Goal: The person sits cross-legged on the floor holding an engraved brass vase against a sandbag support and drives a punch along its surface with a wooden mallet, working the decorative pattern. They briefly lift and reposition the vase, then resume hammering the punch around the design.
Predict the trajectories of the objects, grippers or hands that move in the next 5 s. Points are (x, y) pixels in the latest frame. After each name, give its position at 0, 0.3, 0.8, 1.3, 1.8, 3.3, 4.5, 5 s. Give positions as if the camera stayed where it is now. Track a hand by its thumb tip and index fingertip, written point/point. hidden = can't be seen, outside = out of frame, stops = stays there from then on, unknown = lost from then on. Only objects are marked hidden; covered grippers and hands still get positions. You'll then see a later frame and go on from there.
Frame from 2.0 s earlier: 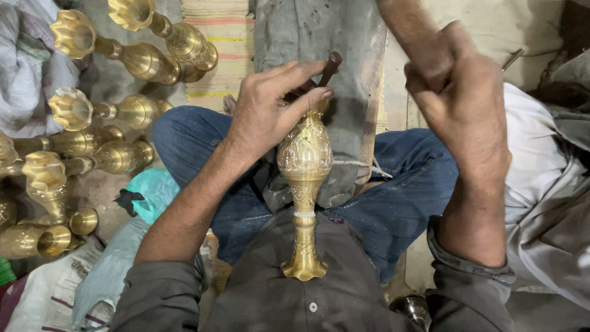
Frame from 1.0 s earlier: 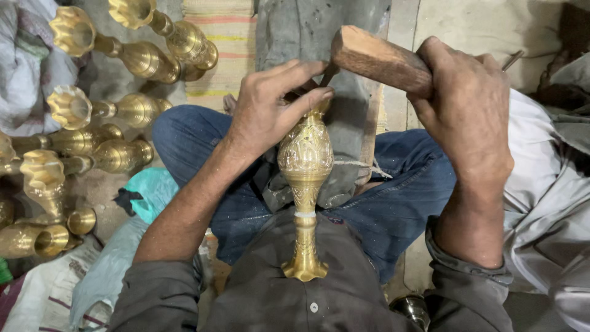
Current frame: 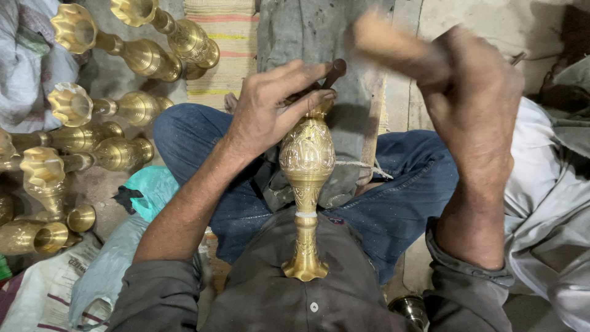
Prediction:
wooden mallet: (413, 57) (418, 41) (401, 66) (401, 70) (416, 68) (322, 251) (393, 54) (405, 58)
dark metal punch: (332, 76) (332, 74) (330, 78) (329, 80) (333, 77) (257, 71) (324, 76) (323, 78)
left hand: (325, 100)/(325, 71) (324, 98)/(323, 68) (329, 100)/(325, 66) (327, 99)/(325, 69) (323, 102)/(326, 70) (270, 82)/(266, 58) (325, 100)/(322, 72) (326, 99)/(320, 70)
right hand: (428, 69)/(439, 64) (413, 73)/(427, 62) (422, 83)/(438, 71) (417, 82)/(435, 75) (417, 85)/(435, 71) (330, 245)/(298, 238) (412, 67)/(425, 52) (417, 70)/(433, 56)

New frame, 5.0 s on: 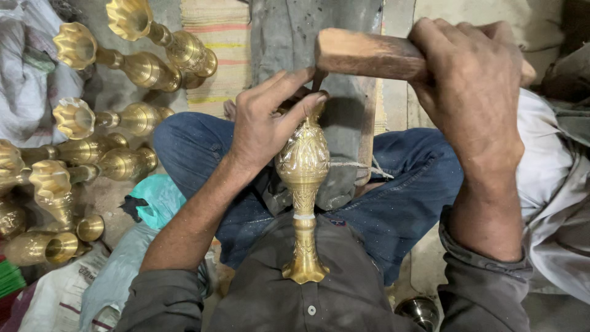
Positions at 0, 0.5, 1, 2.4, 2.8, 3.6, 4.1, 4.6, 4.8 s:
wooden mallet: (396, 57) (397, 59) (421, 41) (398, 66) (397, 68) (391, 64) (406, 36) (393, 42) (396, 36)
dark metal punch: (317, 81) (320, 79) (322, 76) (324, 80) (324, 80) (303, 88) (308, 93) (307, 87) (306, 85)
right hand: (409, 68)/(424, 54) (406, 67)/(429, 56) (394, 69)/(430, 59) (411, 76)/(428, 62) (407, 81)/(428, 64) (402, 72)/(410, 44) (435, 50)/(445, 36) (438, 47)/(447, 45) (437, 45)/(446, 44)

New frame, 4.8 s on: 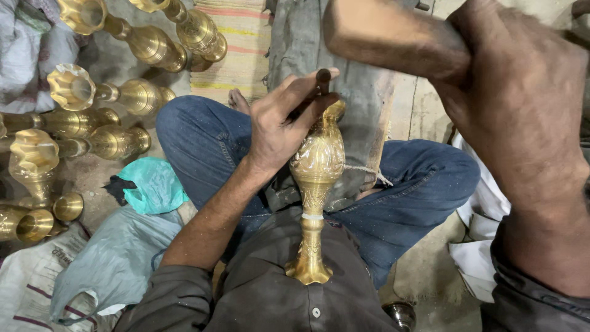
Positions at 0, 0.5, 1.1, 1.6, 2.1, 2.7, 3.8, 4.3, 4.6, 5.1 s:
wooden mallet: (424, 46) (420, 62) (423, 45) (424, 64) (424, 64) (440, 33) (418, 53) (423, 54) (425, 37) (418, 60)
right hand: (462, 61)/(473, 61) (458, 73)/(473, 68) (445, 70)/(465, 55) (445, 70)/(463, 55) (447, 68)/(465, 52) (445, 59)/(454, 31) (457, 54)/(459, 49) (441, 56)/(452, 38) (431, 59)/(446, 30) (435, 63)/(443, 44)

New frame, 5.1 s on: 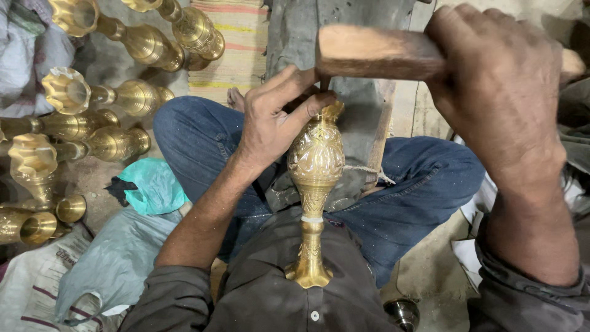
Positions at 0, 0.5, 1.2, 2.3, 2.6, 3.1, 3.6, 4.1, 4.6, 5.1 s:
wooden mallet: (419, 56) (415, 37) (391, 80) (436, 94) (406, 99) (412, 102) (449, 103) (409, 99) (430, 97) (430, 87)
dark metal punch: (324, 83) (324, 77) (313, 67) (359, 84) (362, 84) (360, 80) (361, 90) (356, 84) stops
left hand: (328, 101)/(324, 74) (323, 102)/(319, 70) (317, 93)/(321, 61) (347, 105)/(360, 72) (352, 105)/(363, 72) (349, 101)/(362, 74) (346, 109)/(360, 80) (343, 106)/(353, 73) stops
right hand: (437, 59)/(446, 40) (419, 65)/(430, 35) (365, 110)/(390, 105) (412, 115)/(434, 102) (411, 117)/(428, 107) (417, 122)/(434, 117) (419, 125)/(425, 113) (417, 123)/(435, 113) (423, 116)/(445, 112) (425, 115)/(439, 113)

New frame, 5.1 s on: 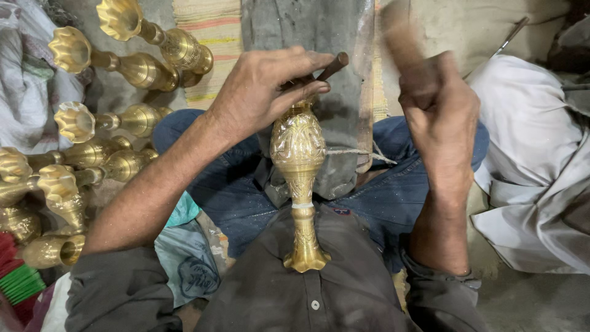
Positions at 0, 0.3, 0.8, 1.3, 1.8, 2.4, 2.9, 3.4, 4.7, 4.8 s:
wooden mallet: (410, 59) (394, 67) (421, 48) (391, 55) (411, 41) (403, 45) (383, 53) (392, 46) (382, 46) (373, 32)
dark metal punch: (331, 69) (327, 68) (323, 68) (313, 70) (314, 72) (314, 72) (294, 72) (300, 77) (286, 75) (287, 76)
left hand: (324, 94)/(328, 60) (321, 93)/(324, 58) (318, 93)/(319, 58) (307, 91)/(310, 60) (308, 96)/(315, 62) (308, 95)/(315, 62) (297, 93)/(301, 65) (301, 90)/(299, 62) (295, 92)/(294, 68) (294, 95)/(294, 71)
right hand: (412, 89)/(424, 84) (415, 87)/(429, 81) (415, 82)/(427, 70) (406, 71)/(427, 62) (407, 61)/(428, 51) (405, 71)/(425, 53) (393, 65)/(415, 55) (425, 61)/(428, 48) (417, 47)/(417, 31) (418, 42)/(416, 30)

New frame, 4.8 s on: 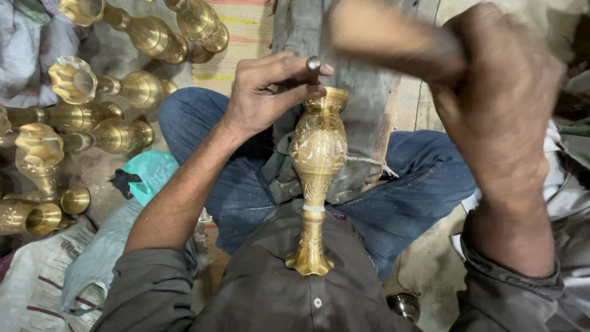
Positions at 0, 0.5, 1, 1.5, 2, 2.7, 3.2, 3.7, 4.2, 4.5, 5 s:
wooden mallet: (419, 48) (451, 97) (403, 205) (403, 205) (428, 149) (421, 86) (465, 74) (437, 90) (440, 70) (426, 75) (432, 74)
dark metal punch: (313, 73) (230, 66) (236, 82) (284, 71) (348, 71) (351, 78) (353, 75) (335, 71) (340, 73) (337, 67) (334, 67)
left hand: (316, 93)/(322, 69) (258, 63)/(252, 46) (249, 88)/(244, 71) (299, 88)/(299, 63) (339, 93)/(347, 59) (343, 99)/(353, 66) (343, 98)/(356, 68) (330, 94)/(342, 67) (329, 97)/(339, 66) (327, 86)/(333, 56) (325, 89)/(330, 57)
right hand: (454, 67)/(458, 55) (434, 125)/(457, 117) (326, 243)/(298, 229) (336, 217)/(322, 207) (410, 166)/(433, 157) (437, 97)/(453, 92) (434, 100)/(461, 96) (431, 93)/(455, 84) (439, 88)/(465, 77) (443, 94)/(463, 83) (449, 89)/(465, 79)

